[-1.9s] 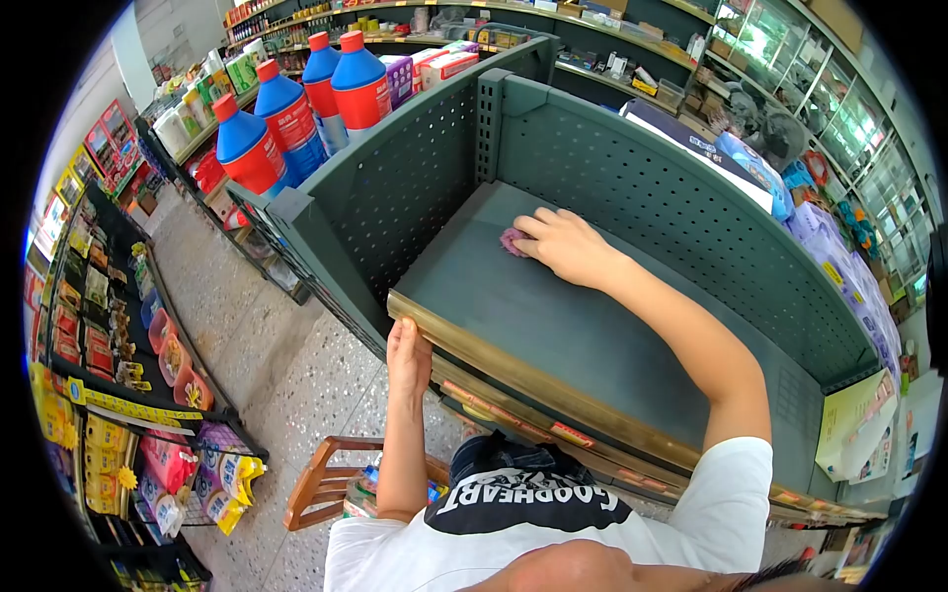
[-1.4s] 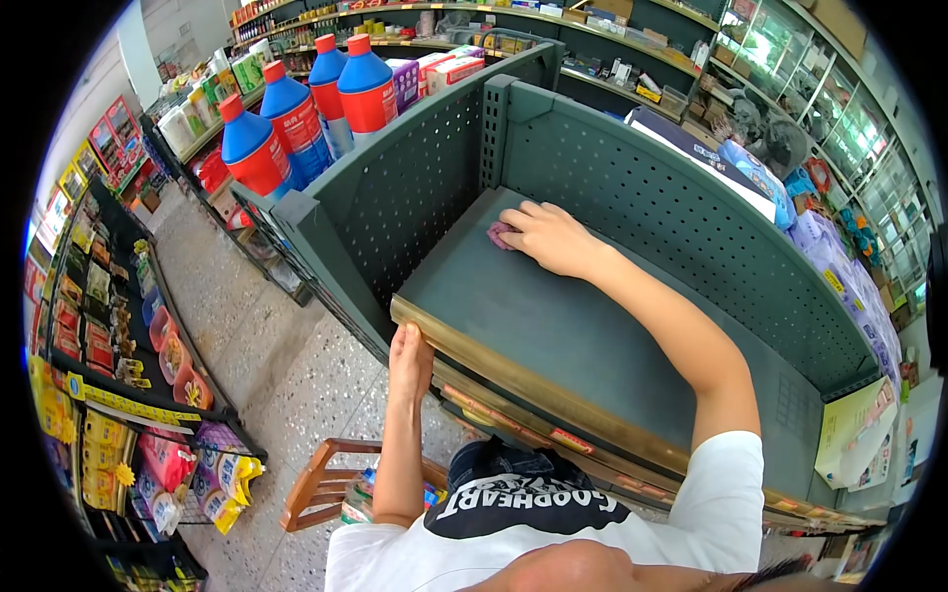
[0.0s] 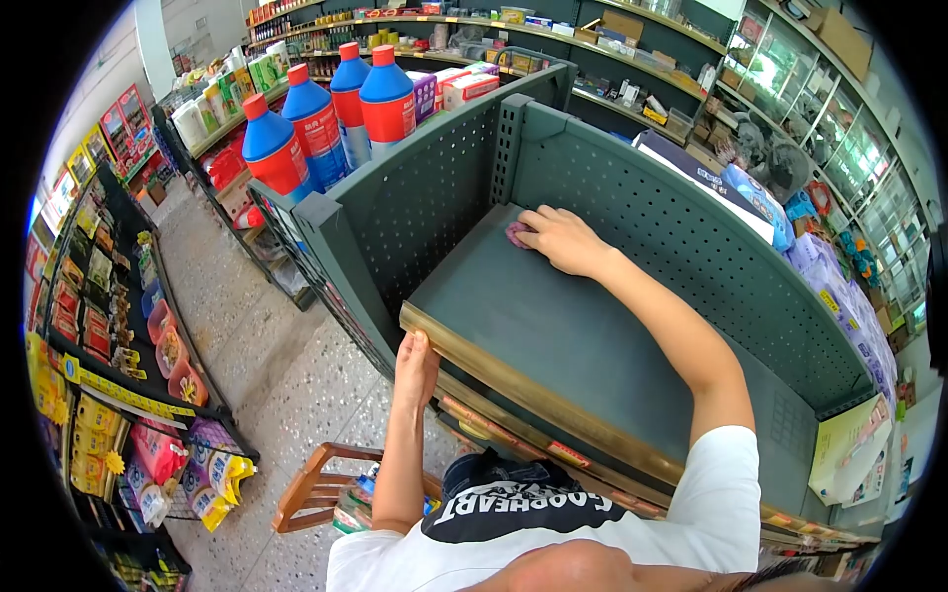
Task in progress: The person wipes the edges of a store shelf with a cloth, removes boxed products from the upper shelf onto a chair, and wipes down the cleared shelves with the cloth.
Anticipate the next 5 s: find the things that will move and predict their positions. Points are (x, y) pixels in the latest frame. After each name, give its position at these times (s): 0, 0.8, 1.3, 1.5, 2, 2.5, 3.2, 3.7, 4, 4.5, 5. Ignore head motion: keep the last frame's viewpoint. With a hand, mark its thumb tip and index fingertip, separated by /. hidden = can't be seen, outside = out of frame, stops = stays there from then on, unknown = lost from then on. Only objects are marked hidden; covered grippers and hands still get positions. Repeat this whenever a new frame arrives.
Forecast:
pink-purple cleaning cloth: (518, 234) (515, 209) (514, 208) (534, 219) (507, 217) (483, 239) (595, 310) (629, 320) (632, 311) (490, 260) (549, 220)
left hand: (418, 333)/(432, 313) (416, 333)/(433, 314) (416, 334)/(431, 314) (417, 334)/(431, 314) (418, 334)/(434, 314) (417, 331)/(432, 315) (551, 285)/(555, 254) (599, 257)/(589, 259) (625, 262)/(628, 245) (520, 234)/(519, 217) (557, 218)/(556, 209)
right hand: (530, 244)/(522, 236) (526, 218)/(528, 216) (527, 220)/(529, 217) (548, 231)/(549, 228) (512, 228)/(517, 224) (502, 243)/(485, 244) (599, 283)/(566, 261) (636, 328)/(633, 283) (626, 307)/(633, 248) (753, 403)/(752, 378) (727, 443)/(730, 422)

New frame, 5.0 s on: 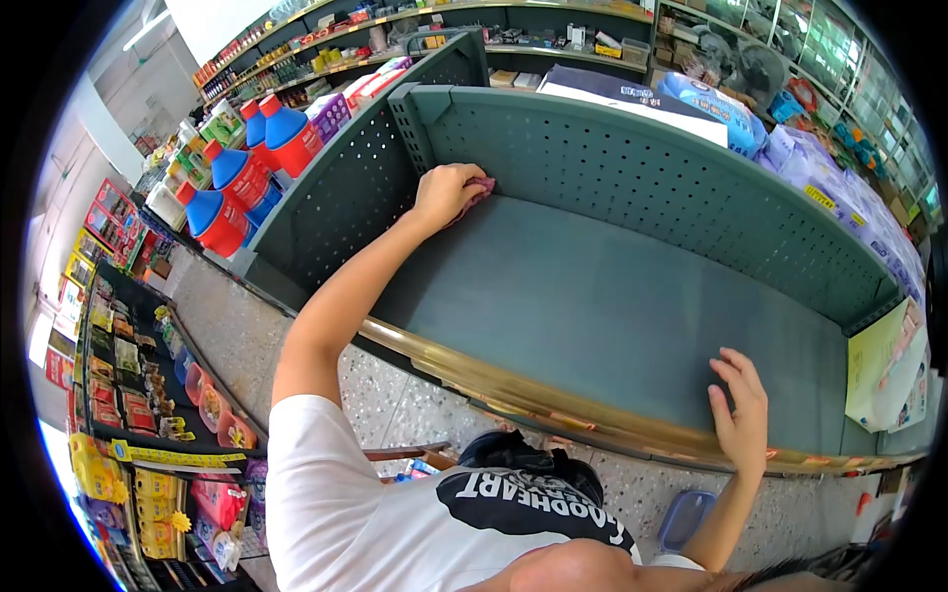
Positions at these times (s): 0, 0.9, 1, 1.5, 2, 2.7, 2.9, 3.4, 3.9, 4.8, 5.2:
pink-purple cleaning cloth: (477, 192) (424, 307) (423, 320) (438, 326) (467, 252) (440, 215) (441, 223) (461, 335) (448, 336) (523, 253) (531, 201)
left hand: (484, 187)/(482, 179) (423, 309)/(438, 302) (415, 322)/(430, 317) (434, 329)/(444, 319) (482, 242)/(485, 232) (514, 207)/(518, 200) (514, 233)/(519, 229) (458, 340)/(468, 336) (444, 348)/(453, 345) (524, 253)/(531, 248) (530, 200)/(531, 195)
right hand: (718, 391)/(719, 367) (697, 329)/(694, 306) (696, 331)/(693, 308) (695, 335)/(692, 310) (697, 340)/(694, 311) (694, 339)/(693, 313) (695, 340)/(693, 315) (699, 338)/(697, 316) (694, 340)/(693, 317) (700, 344)/(699, 318) (704, 342)/(703, 319)

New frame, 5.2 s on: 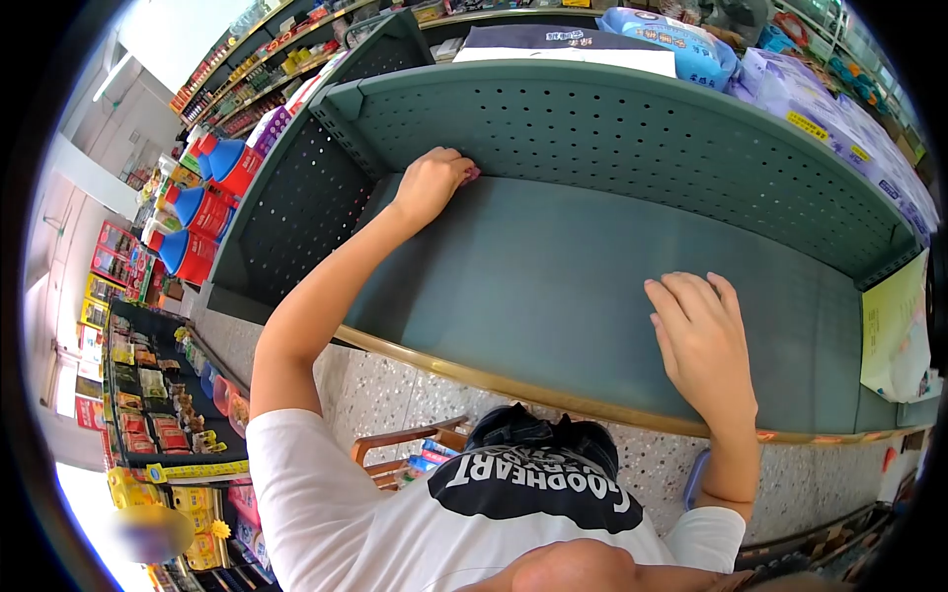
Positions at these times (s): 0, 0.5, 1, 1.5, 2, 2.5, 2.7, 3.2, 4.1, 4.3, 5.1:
pink-purple cleaning cloth: (470, 175) (413, 201) (467, 284) (420, 345) (426, 338) (473, 323) (483, 284) (497, 186) (466, 338) (454, 348) (489, 340)
left hand: (468, 175)/(468, 168) (489, 182)/(491, 178) (471, 291)/(476, 282) (418, 356)/(431, 350) (417, 346)/(433, 337) (462, 329)/(473, 312) (475, 286)/(482, 272) (498, 181)/(496, 173) (460, 350)/(475, 342) (440, 361)/(459, 348) (484, 347)/(496, 334)
right hand: (663, 317)/(658, 289) (654, 322)/(648, 294) (655, 323)/(648, 296) (649, 327)/(644, 300) (649, 328)/(641, 301) (658, 341)/(645, 308) (660, 340)/(649, 307) (665, 338)/(654, 302) (649, 335)/(643, 311) (644, 334)/(640, 313) (653, 354)/(642, 319)

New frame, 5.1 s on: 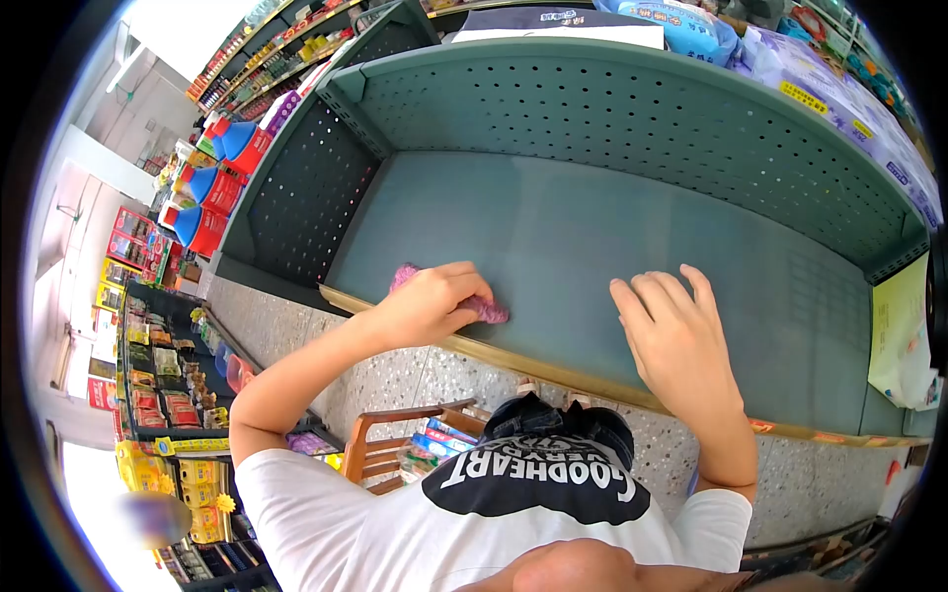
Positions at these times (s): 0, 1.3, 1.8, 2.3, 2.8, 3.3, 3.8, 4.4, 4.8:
pink-purple cleaning cloth: (477, 308) (513, 204) (637, 307) (657, 285) (622, 284) (559, 353) (523, 347) (476, 335) (537, 356)
left hand: (471, 314)/(484, 302) (458, 142)/(496, 123) (601, 249)/(612, 244) (626, 304)/(631, 266) (628, 247)/(650, 166) (487, 373)/(470, 328) (485, 358)/(463, 339) stops
right hand: (638, 325)/(626, 288) (608, 321)/(613, 256) (718, 272)/(687, 269) (742, 247)/(715, 230) (635, 227)/(659, 158) (579, 352)/(549, 339) (532, 344)/(514, 341) (483, 331)/(476, 328) (551, 358)/(548, 350)

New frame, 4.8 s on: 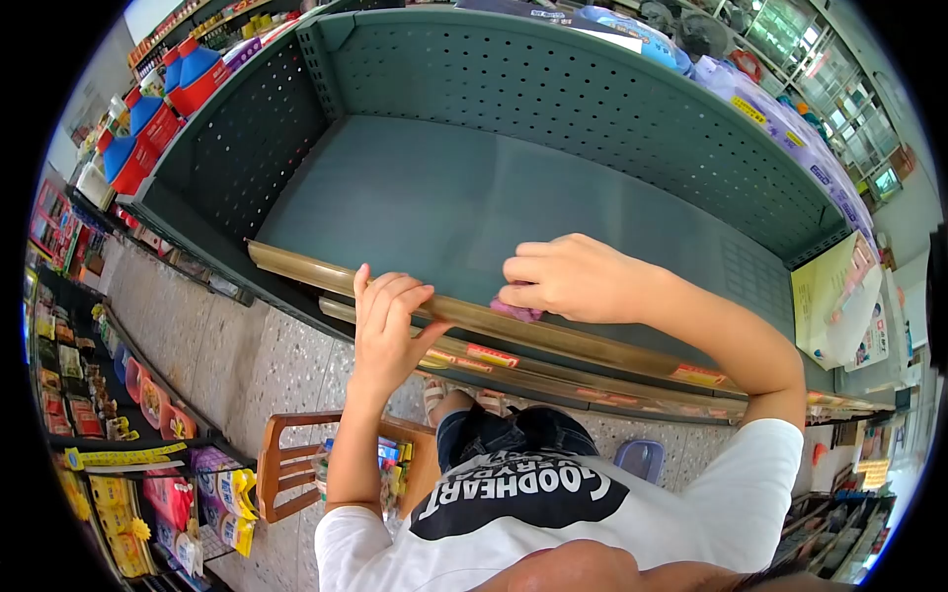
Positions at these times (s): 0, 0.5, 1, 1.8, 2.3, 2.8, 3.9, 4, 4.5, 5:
pink-purple cleaning cloth: (517, 306) (627, 336) (572, 305) (458, 265) (578, 301) (605, 299) (500, 245) (522, 252) (622, 285) (531, 231)
right hand: (532, 308)/(528, 300) (643, 336)/(632, 331) (582, 301)/(584, 302) (473, 258)/(471, 256) (589, 298)/(594, 301) (619, 295)/(607, 293) (517, 237)/(505, 237) (539, 246)/(531, 248) (640, 282)/(615, 274) (549, 228)/(524, 225)

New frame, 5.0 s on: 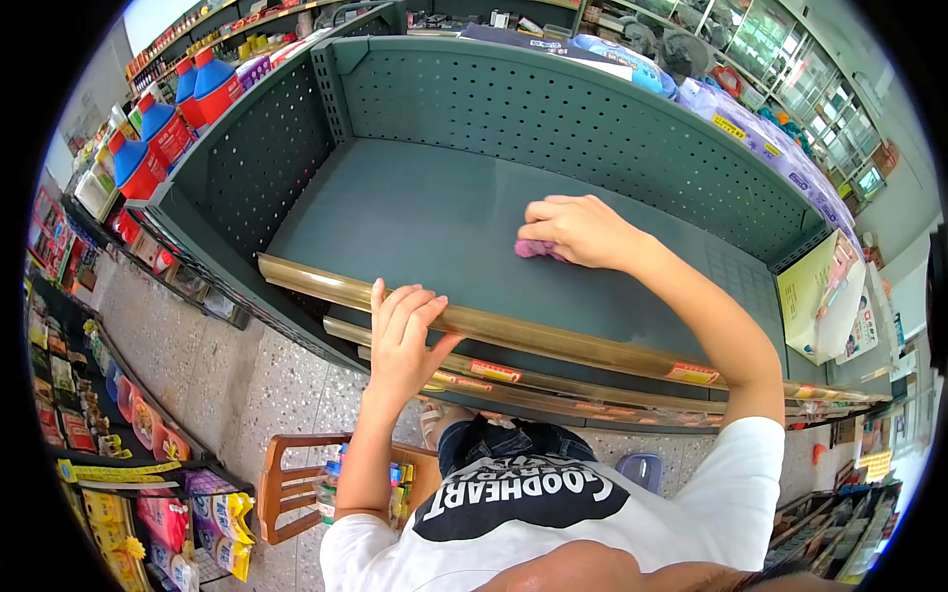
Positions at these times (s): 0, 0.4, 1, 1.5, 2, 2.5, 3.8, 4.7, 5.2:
pink-purple cleaning cloth: (536, 247) (476, 222) (539, 252) (618, 282) (539, 226) (486, 195) (564, 225) (555, 180) (568, 177)
right hand: (553, 244)/(530, 241) (493, 215)/(471, 214) (558, 248)/(543, 247) (636, 280)/(614, 274) (554, 223)/(536, 218) (500, 195)/(487, 195) (580, 223)/(567, 222) (507, 173)/(508, 164) (575, 189)/(578, 188)

